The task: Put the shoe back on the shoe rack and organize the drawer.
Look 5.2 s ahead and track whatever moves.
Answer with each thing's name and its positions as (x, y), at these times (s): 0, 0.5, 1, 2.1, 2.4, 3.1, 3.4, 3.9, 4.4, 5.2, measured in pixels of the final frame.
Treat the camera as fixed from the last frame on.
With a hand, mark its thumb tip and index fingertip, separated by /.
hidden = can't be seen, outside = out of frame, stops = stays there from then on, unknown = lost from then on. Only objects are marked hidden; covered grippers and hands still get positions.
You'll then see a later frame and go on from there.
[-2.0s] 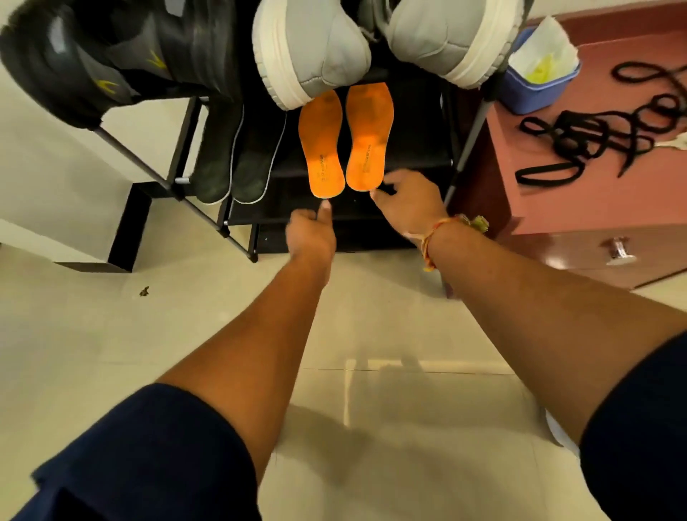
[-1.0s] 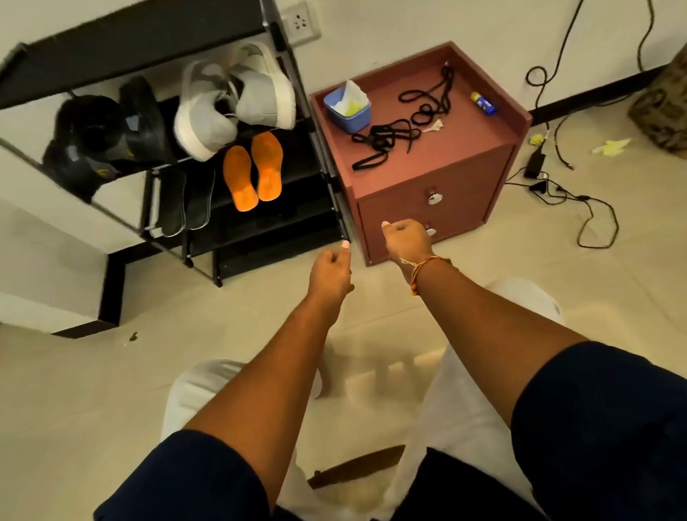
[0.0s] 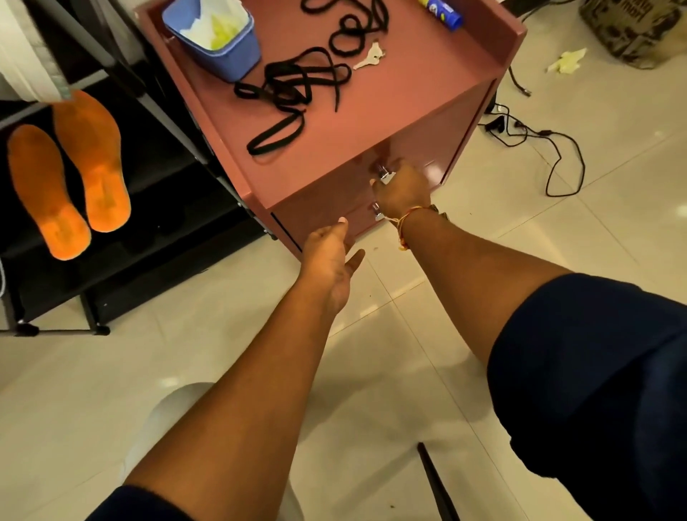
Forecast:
reddish-brown drawer: (378, 168) (385, 169) (414, 205) (430, 248) stops
black shoelace: (290, 92) (290, 92) (290, 92) (290, 92) (290, 92) (290, 92) (284, 94) (281, 88) (294, 110) (320, 132)
left hand: (344, 221)/(344, 224) (340, 222)/(324, 225) (350, 266)/(332, 250) (377, 256)/(375, 269) (327, 202)/(342, 220) (328, 177)/(348, 191) (326, 174)/(350, 190) (327, 157)/(301, 141) (366, 192)/(376, 172) (378, 171)/(386, 160)
right hand: (370, 176)/(388, 166) (386, 183)/(393, 174) (448, 230)/(458, 216) (418, 258)/(432, 260) (385, 148)/(396, 154) (338, 76)/(351, 60) (333, 94)/(331, 89) (349, 80)/(339, 74) (383, 205)/(374, 213) (402, 180)/(399, 188)

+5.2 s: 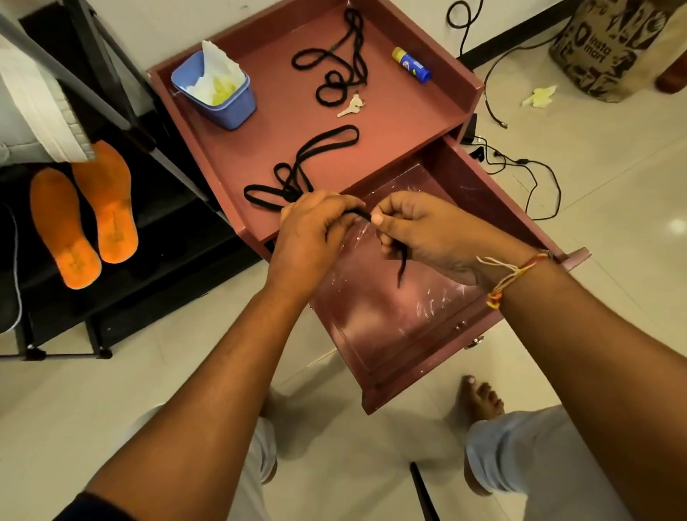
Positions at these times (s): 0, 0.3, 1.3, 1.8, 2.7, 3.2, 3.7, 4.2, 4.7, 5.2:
black shoelace: (301, 180) (322, 189) (342, 186) (369, 210) (419, 216) (387, 225) (431, 191) (405, 204) (409, 229) (414, 200)
left hand: (352, 211)/(360, 201) (335, 195)/(342, 187) (352, 202)/(356, 194) (395, 259)/(407, 249) (398, 231)/(407, 237) (363, 200)/(366, 212) (418, 265)/(421, 266) (348, 196)/(357, 199) (384, 221)/(391, 227) (390, 232)/(404, 224)
right hand: (372, 219)/(369, 226) (373, 184)/(354, 238) (375, 211)/(400, 267) (480, 119)/(461, 116) (439, 128)/(406, 136) (374, 185)/(379, 243) (453, 128)/(414, 129) (401, 148)/(393, 216) (396, 169)/(380, 218) (435, 139)/(409, 145)

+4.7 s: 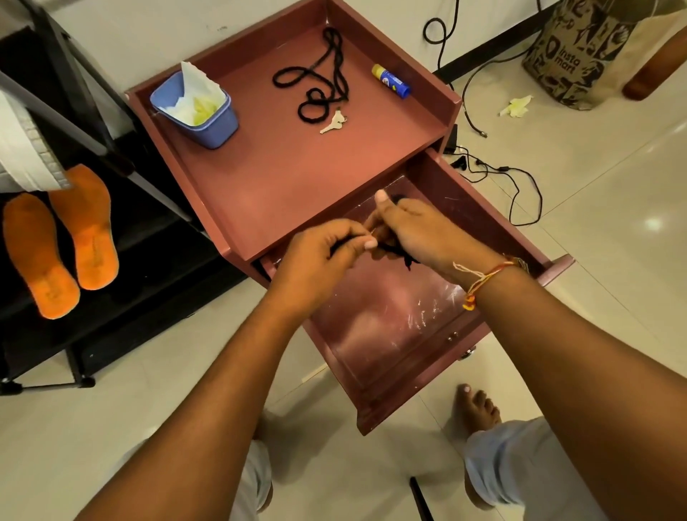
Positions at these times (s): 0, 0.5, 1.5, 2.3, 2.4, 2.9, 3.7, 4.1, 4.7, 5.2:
black shoelace: (395, 247) (400, 219) (391, 231) (371, 241) (372, 243) (335, 266) (331, 282) stops
left hand: (370, 238)/(378, 244) (377, 248)/(391, 240) (370, 250)/(377, 245) (362, 265)/(371, 261) (364, 266)/(373, 266) (335, 293)/(334, 291) (309, 238)/(316, 240) (268, 210)/(278, 213) (268, 206)/(281, 212) (275, 208)/(279, 210)
right hand: (380, 186)/(366, 235) (417, 156)/(391, 163) (384, 165)/(376, 198) (364, 202)/(365, 221) (363, 204)/(362, 222) (327, 270)/(342, 266) (385, 225)/(384, 241) (318, 166)/(327, 137) (289, 157)/(304, 134) (296, 169)/(294, 170)

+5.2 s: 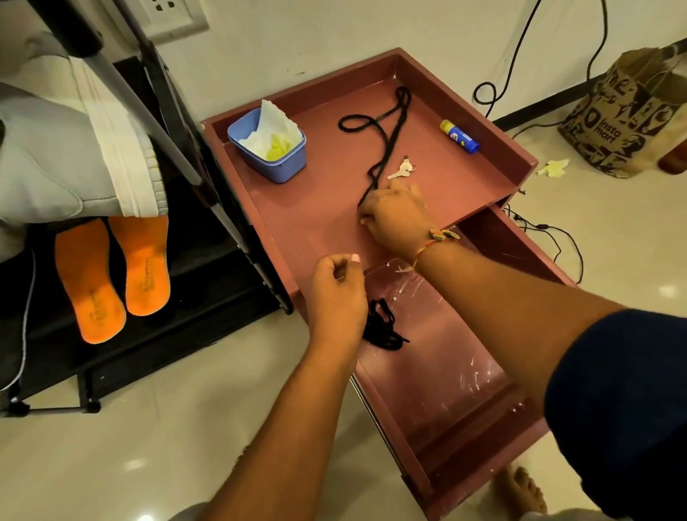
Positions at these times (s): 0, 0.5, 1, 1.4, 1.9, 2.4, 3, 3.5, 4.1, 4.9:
black shoelace: (383, 134) (383, 235) (397, 253) (400, 243) (441, 213) (461, 302) (474, 301) (420, 295) (462, 290) (488, 286)
left hand: (355, 254)/(359, 257) (415, 282)/(425, 274) (329, 237)/(336, 218) (329, 233)/(300, 211) (345, 235)/(310, 210) (445, 289)/(469, 249) (449, 290)/(471, 261) (348, 247)/(368, 236) (455, 314)/(459, 307) (466, 295)/(477, 311)
right hand: (366, 214)/(361, 213) (444, 322)/(432, 294) (487, 259)/(482, 293) (533, 247)/(510, 260) (582, 225)/(543, 193) (474, 259)/(476, 300) (473, 265)/(468, 288) (464, 299)/(469, 332) (551, 200)/(549, 193) (548, 203)/(558, 221)

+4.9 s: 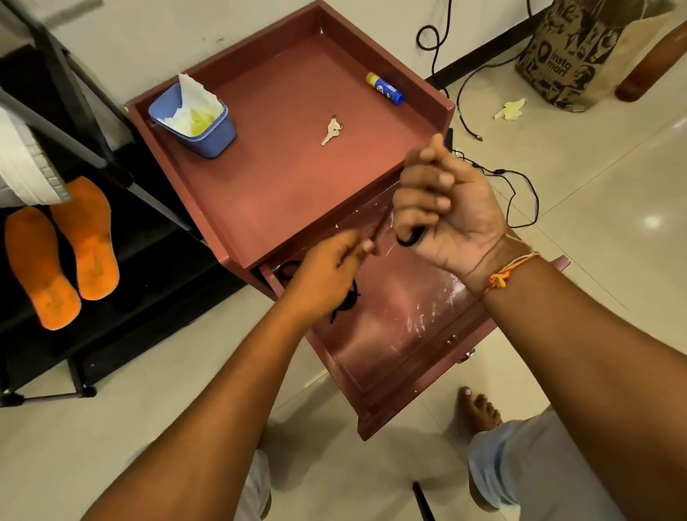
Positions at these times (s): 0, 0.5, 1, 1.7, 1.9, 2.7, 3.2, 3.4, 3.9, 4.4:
black shoelace: (399, 231) (385, 242) (410, 243) (432, 202) (424, 234) (437, 198) (395, 249) (393, 247) (419, 283) (413, 276)
left hand: (370, 240)/(380, 253) (349, 210)/(359, 221) (402, 258)/(408, 266) (409, 284)/(403, 295) (408, 272)/(403, 281) (406, 285)/(409, 289) (371, 230)/(369, 233) (371, 229)/(370, 228) (375, 243)/(377, 241) (368, 235)/(368, 238)
right hand: (421, 144)/(417, 158) (364, 201)/(372, 251) (408, 170)/(393, 195) (452, 143)/(438, 146) (413, 168)/(399, 193) (452, 141)/(439, 148) (364, 191)/(374, 258) (363, 192)/(381, 260) (359, 267)/(357, 292) (347, 260)/(355, 270)

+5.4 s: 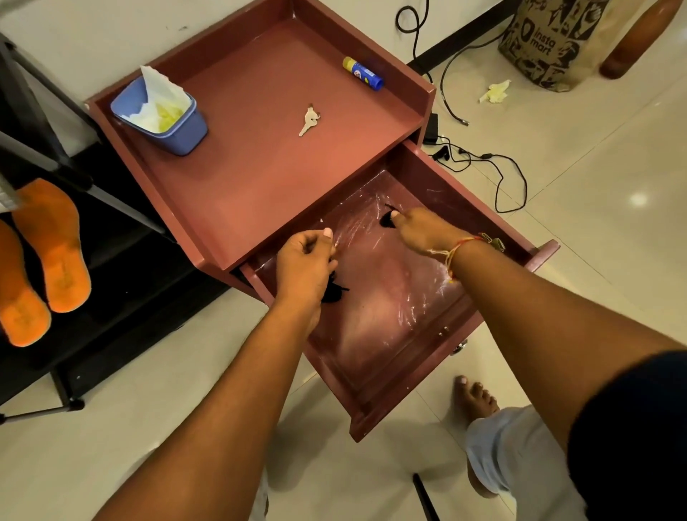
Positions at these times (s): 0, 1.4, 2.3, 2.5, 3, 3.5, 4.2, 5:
black shoelace: (389, 218) hidden (374, 236) stops
small silver key: (309, 120) (309, 120) (327, 192) (345, 258) (340, 304) (347, 308) stops
blue and yellow glue stick: (363, 73) (363, 73) (363, 73) (363, 73) (363, 73) (363, 73) (355, 69) (366, 172)
left hand: (327, 230)/(327, 231) (293, 225)/(297, 236) (296, 234)/(300, 246) (309, 243)/(312, 256) (314, 249)/(314, 260) (305, 234)/(309, 243) (299, 228)/(303, 232) (309, 234)/(312, 244)
right hand: (393, 214)/(400, 231) (309, 159)/(295, 119) (333, 195)/(337, 194) (350, 263)/(357, 262) (340, 312)/(350, 304) (345, 225)/(362, 229) (361, 107)/(359, 71) (369, 191)/(375, 188)

